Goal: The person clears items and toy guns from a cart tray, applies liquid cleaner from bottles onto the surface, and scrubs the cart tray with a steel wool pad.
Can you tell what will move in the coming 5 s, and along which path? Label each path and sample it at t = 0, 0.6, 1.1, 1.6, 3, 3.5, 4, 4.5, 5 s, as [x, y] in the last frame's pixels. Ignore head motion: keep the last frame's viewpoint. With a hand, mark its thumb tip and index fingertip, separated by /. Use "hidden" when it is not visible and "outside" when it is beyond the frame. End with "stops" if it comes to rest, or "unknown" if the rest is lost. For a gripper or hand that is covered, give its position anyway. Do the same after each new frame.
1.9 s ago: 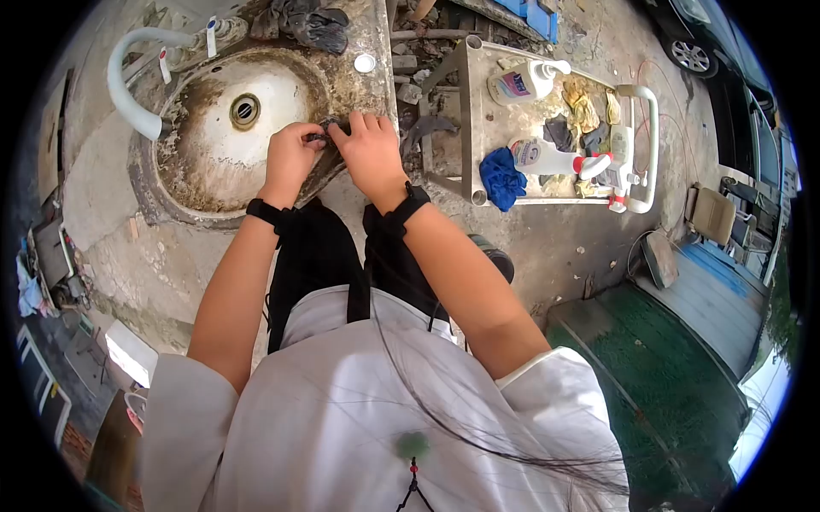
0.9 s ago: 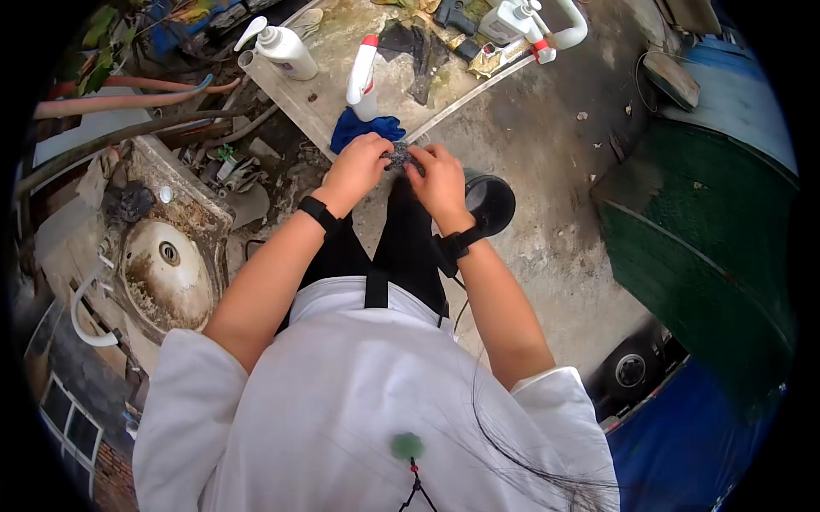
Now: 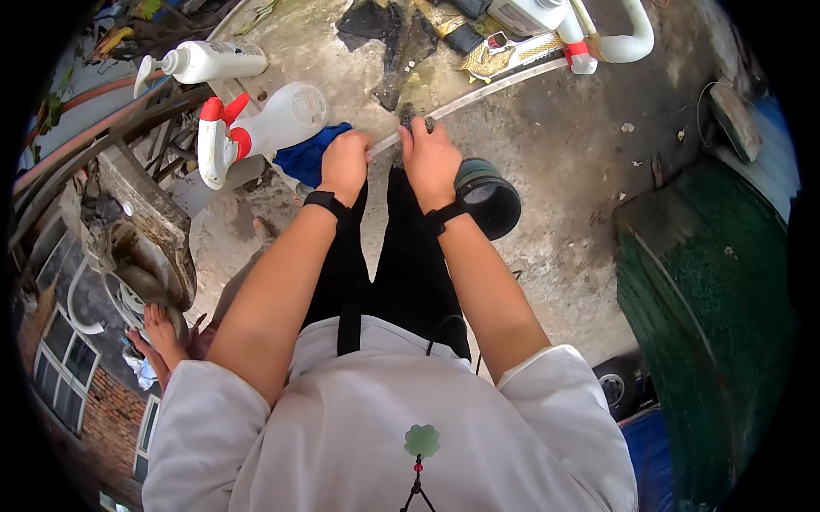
steel wool pad: [411, 119] [424, 109] [435, 103] [405, 124] [420, 110] [438, 110] [432, 104] [483, 85] [456, 93]
white spray bottle with red trigger: [272, 125] [272, 125] [272, 125] [272, 125] [346, 20] outside outside outside outside
left hand: [365, 155]/[365, 151] [367, 155]/[369, 153] [368, 154]/[368, 154] [370, 154]/[369, 152] [368, 61]/[338, 13] unknown
right hand: [404, 131]/[418, 129] [421, 121]/[432, 119] [430, 118]/[439, 118] [402, 138]/[412, 138] [419, 127]/[426, 121] [436, 128]/[445, 122] [430, 119]/[441, 113] [487, 99]/[496, 94] [464, 108]/[468, 103]

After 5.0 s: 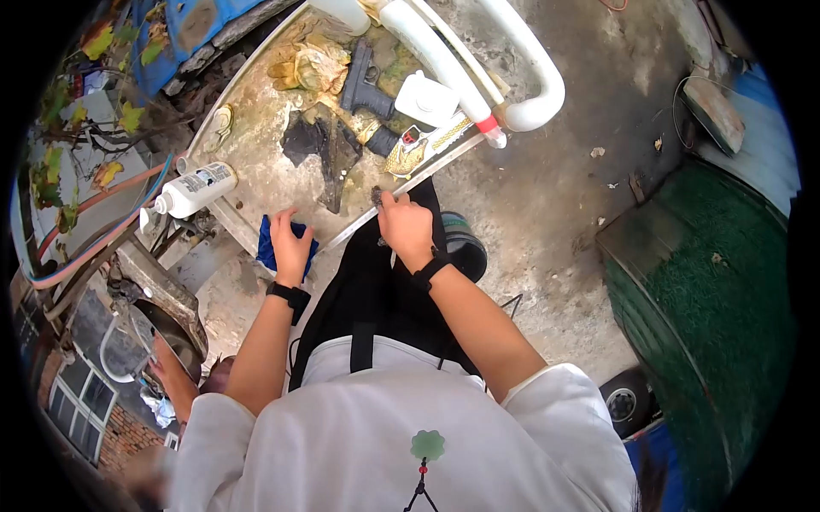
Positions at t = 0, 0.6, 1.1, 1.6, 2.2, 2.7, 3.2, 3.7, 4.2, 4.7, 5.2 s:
steel wool pad: [378, 197] [354, 216] [354, 215] [360, 208] stops
dirty black rag: [323, 147] [320, 145] [247, 151] [226, 205] [263, 172] [247, 152] stops
stained yellow glove: [311, 67] [311, 67] [311, 67] [311, 67] [311, 67] [306, 61] [305, 58] [308, 57] [266, 62] [229, 140] [229, 140]
grey-brown rag scrap: hidden hidden hidden hidden hidden hidden hidden hidden [316, 70] [316, 70] [338, 65]
left hand: [309, 227]/[296, 208] [327, 202]/[317, 198] [215, 200]/[209, 195] [196, 261]/[189, 258] [265, 225]/[256, 218] [334, 82]/[324, 53] [327, 80]/[334, 52] [335, 76]/[335, 57] [275, 77]/[273, 57] [286, 189]/[282, 167] [322, 77]/[335, 46]
right hand: [386, 208]/[389, 204] [358, 227]/[364, 218] [360, 224]/[366, 215] [365, 218]/[371, 208] stops

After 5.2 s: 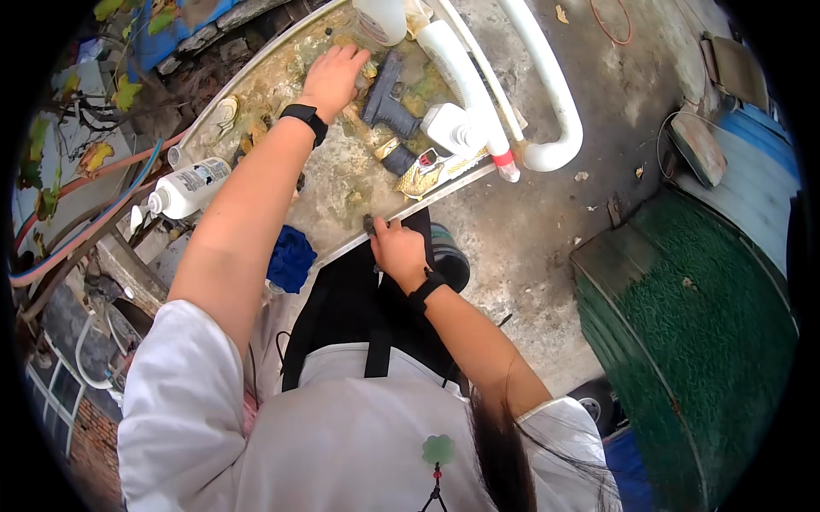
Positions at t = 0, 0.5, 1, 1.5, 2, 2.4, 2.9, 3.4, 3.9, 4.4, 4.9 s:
steel wool pad: [370, 225] [370, 224] [368, 225] [370, 225] [368, 225] [369, 225] [370, 225] [369, 228] [371, 227] [334, 160] [340, 173]
dirty black rag: [256, 154] [256, 154] [256, 154] [256, 154] [283, 160] [257, 172] [245, 240] [233, 287] [260, 255] hidden hidden
stained yellow glove: [255, 137] [255, 137] [255, 137] [255, 137] [243, 155] [227, 180] [216, 258] [201, 300] [235, 266] hidden hidden
grey-brown rag scrap: [364, 74] [285, 125] hidden hidden hidden hidden hidden hidden hidden hidden hidden
left hand: [346, 85]/[366, 55] [275, 134]/[283, 109] [228, 145]/[187, 113] [297, 198]/[246, 177] [293, 182]/[265, 155] [246, 214]/[233, 184] [236, 287]/[220, 263] [230, 300]/[219, 300] [264, 264]/[248, 261] [284, 259]/[274, 238] [276, 119]/[260, 109]
right hand: [376, 236]/[381, 230] [375, 238]/[382, 230] [372, 237]/[380, 228] [372, 238]/[380, 227] [373, 237]/[380, 228] [372, 237]/[381, 227] [371, 237]/[382, 228] [371, 238]/[380, 226] [371, 237]/[382, 225] [339, 171]/[340, 149] [350, 182]/[349, 171]

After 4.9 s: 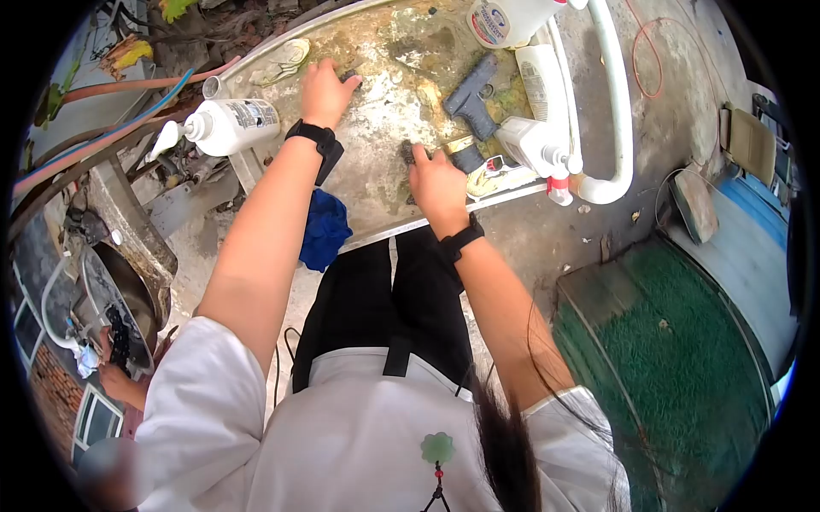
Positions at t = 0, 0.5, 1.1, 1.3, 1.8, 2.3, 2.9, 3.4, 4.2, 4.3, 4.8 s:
steel wool pad: [409, 154] [410, 162] [411, 156] [406, 155] [406, 154] [405, 153] [379, 123] [339, 96] [277, 61] [305, 32] [337, 35]
white pump bottle: [234, 125] [234, 125] [234, 125] [234, 125] [234, 125] [234, 125] [227, 114] [214, 164] [244, 143] [235, 146] [242, 144]
small dark scrap: [350, 78] [368, 92] hidden hidden hidden hidden hidden hidden hidden hidden hidden
crumpled pale wrapper: [284, 59] [284, 59] [284, 59] [284, 59] [298, 50] [279, 186] hidden hidden hidden hidden hidden
left hand: [351, 78]/[333, 62] [375, 99]/[360, 92] [239, 227]/[235, 230] [253, 194]/[245, 189] [296, 63]/[286, 46] [280, 196]/[263, 177] [256, 120]/[207, 101] [232, 175]/[187, 153] [259, 152]/[221, 118] [245, 158]/[208, 128] [252, 155]/[216, 122]
right hand: [417, 165]/[420, 154] [419, 179]/[420, 160] [417, 168]/[423, 155] [415, 165]/[417, 154] [415, 166]/[416, 154] [413, 166]/[416, 152] [383, 133]/[392, 118] [254, 99]/[247, 90] [279, 79]/[278, 76] [307, 52]/[309, 45] [333, 49]/[347, 40]

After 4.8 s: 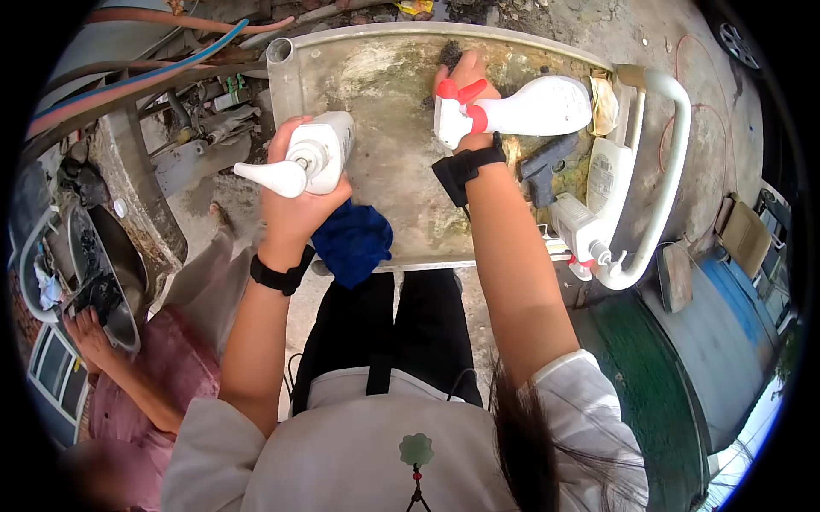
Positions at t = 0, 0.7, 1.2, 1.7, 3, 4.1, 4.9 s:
steel wool pad: [451, 56] [348, 108] [327, 178] [363, 196] [497, 148] [502, 96] [447, 81]
white spray bottle with red trigger: [528, 110] [528, 110] [528, 110] [528, 110] [520, 106] [430, 101] [416, 78]
white pump bottle: [320, 151] [309, 54] [298, 70] [302, 77] [307, 89] stops
left hand: [335, 173]/[303, 119] [330, 65]/[283, 22] [319, 77]/[267, 36] [324, 80]/[265, 41] [416, 102]/[432, 83] [292, 43]/[336, 25] [318, 57]/[376, 34]
right hand: [441, 70]/[458, 66] [382, 94]/[380, 79] [342, 181]/[339, 178] [381, 205]/[379, 207] [493, 164]/[498, 159] [502, 111]/[508, 105] [454, 98]/[455, 86]

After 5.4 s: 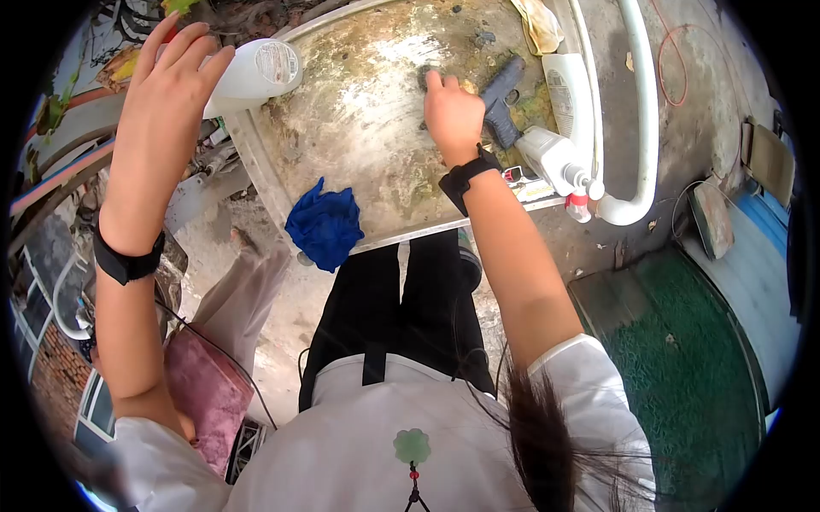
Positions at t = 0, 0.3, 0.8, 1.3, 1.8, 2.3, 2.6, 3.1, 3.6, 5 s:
steel wool pad: [428, 78] [352, 166] [375, 157] [342, 171] [292, 192] [319, 206] [429, 154] [409, 184] [419, 167] [513, 234]
white spray bottle with red trigger: [250, 73] [232, 71] [232, 71] [232, 71] [210, 73] [217, 74] [228, 74] [229, 73] [228, 72] [243, 72]
blue cloth: [324, 225] [324, 225] [336, 226] [322, 84] [349, 80] stops
left hand: [190, 84]/[227, 44] [281, 116]/[310, 82] [318, 229]/[324, 212] [316, 101]/[315, 75] [274, 72]/[269, 44] [269, 69]/[277, 42] [263, 80]/[277, 45] [266, 80]/[275, 46] [265, 96]/[281, 45] [476, 177]/[495, 162]
right hand: [435, 95]/[432, 86] [356, 178]/[351, 168] [382, 175]/[380, 163] [341, 189]/[336, 170] [306, 205]/[300, 191] [336, 210]/[326, 192] [429, 177]/[430, 157] [413, 201]/[408, 188] [425, 192]/[421, 177] [513, 246]/[519, 236]

